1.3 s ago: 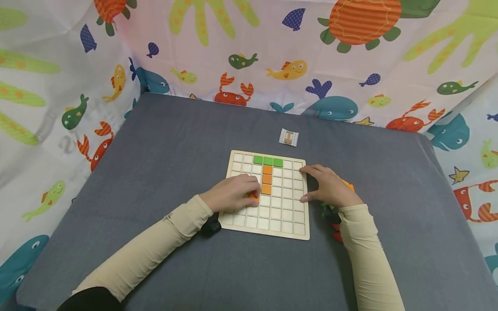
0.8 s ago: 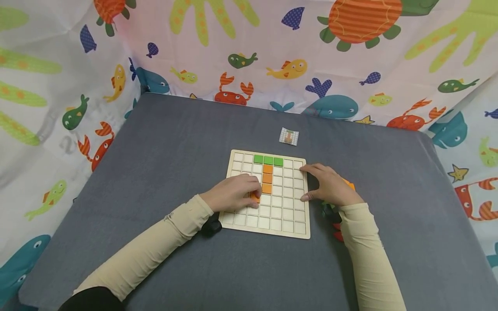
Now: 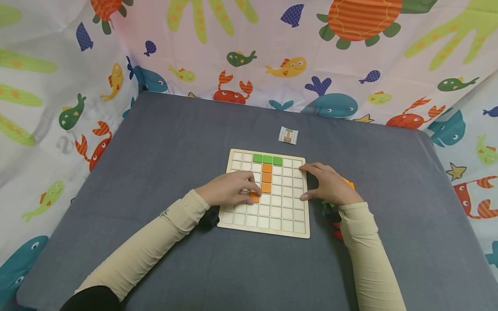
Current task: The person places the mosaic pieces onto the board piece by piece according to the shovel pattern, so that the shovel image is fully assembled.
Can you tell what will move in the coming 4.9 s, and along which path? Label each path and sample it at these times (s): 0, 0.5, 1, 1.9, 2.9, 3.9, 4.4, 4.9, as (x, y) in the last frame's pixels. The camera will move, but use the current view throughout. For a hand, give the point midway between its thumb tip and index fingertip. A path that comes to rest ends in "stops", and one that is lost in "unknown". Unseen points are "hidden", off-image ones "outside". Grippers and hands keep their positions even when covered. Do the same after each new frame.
orange square tile: (351, 185) (351, 185) (352, 185) (352, 185) (357, 184) (300, 179) (269, 196) (265, 197)
left hand: (259, 200) (248, 173) stops

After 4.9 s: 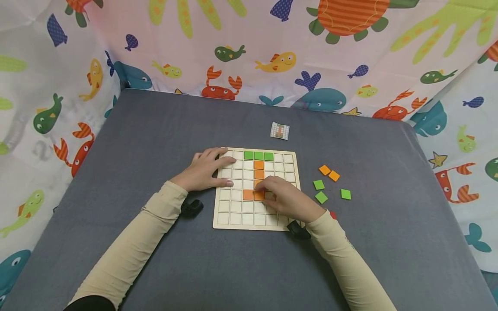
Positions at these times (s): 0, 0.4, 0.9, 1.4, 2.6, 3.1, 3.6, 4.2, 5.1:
orange square tile: (334, 175) (334, 175) (334, 176) (334, 176) (326, 169) (290, 179) (271, 194) stops
right hand: (260, 196) (261, 197) (302, 179) (337, 178) (325, 173) (293, 183) (274, 196) (273, 198) (297, 175)

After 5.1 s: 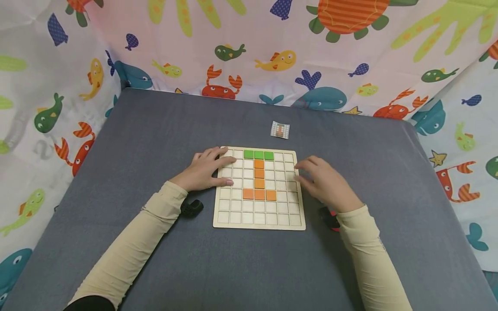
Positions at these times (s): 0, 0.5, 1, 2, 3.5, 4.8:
orange square tile: (324, 169) (324, 169) (323, 169) (260, 204) stops
green square tile: (346, 194) (346, 194) (346, 194) (346, 194) (346, 194) (329, 187)
right hand: (297, 175) (326, 171) (324, 171) (265, 208) (297, 191) (329, 188)

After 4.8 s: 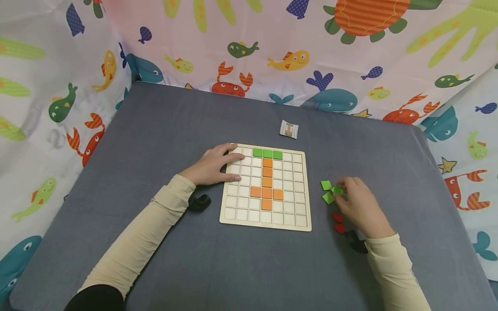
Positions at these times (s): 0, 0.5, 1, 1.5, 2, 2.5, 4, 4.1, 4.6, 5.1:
green square tile: (338, 189) (292, 188) (258, 201) stops
green square tile: (326, 185) (326, 185) (326, 185) (326, 185) (326, 185) (326, 185) (296, 194) (289, 199) (278, 206) (277, 205)
right hand: (338, 190) (292, 192) (259, 204) (256, 206) (281, 191) (326, 181) (295, 197) (289, 201) (280, 208) (279, 209)

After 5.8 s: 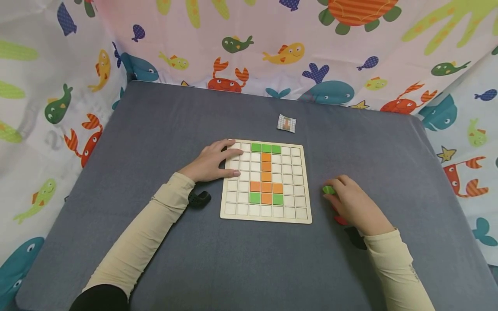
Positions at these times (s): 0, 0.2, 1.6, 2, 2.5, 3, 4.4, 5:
green square tile: (328, 189) (328, 190) (268, 213) stops
red quarter-circle tile: (337, 209) (337, 209) (337, 209) (337, 209) (337, 209) (337, 209) (327, 202) (259, 206)
right hand: (325, 192) (327, 192) (273, 216) (270, 215) (310, 201) (341, 211) (326, 203) (261, 208)

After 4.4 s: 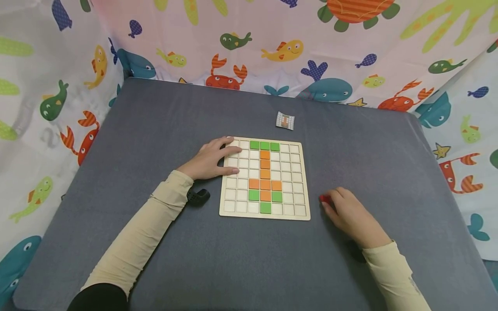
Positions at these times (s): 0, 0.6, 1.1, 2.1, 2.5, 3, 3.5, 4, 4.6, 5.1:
red quarter-circle tile: (325, 199) (258, 203) (252, 206) stops
red quarter-circle tile: (338, 217) (338, 217) (338, 217) (338, 217) (338, 217) (338, 217) (338, 216) (337, 216) (299, 209) (280, 209)
right hand: (324, 200) (260, 205) (254, 208) (284, 199) (283, 207) (256, 214) (316, 197) (338, 218) (302, 211) (283, 209)

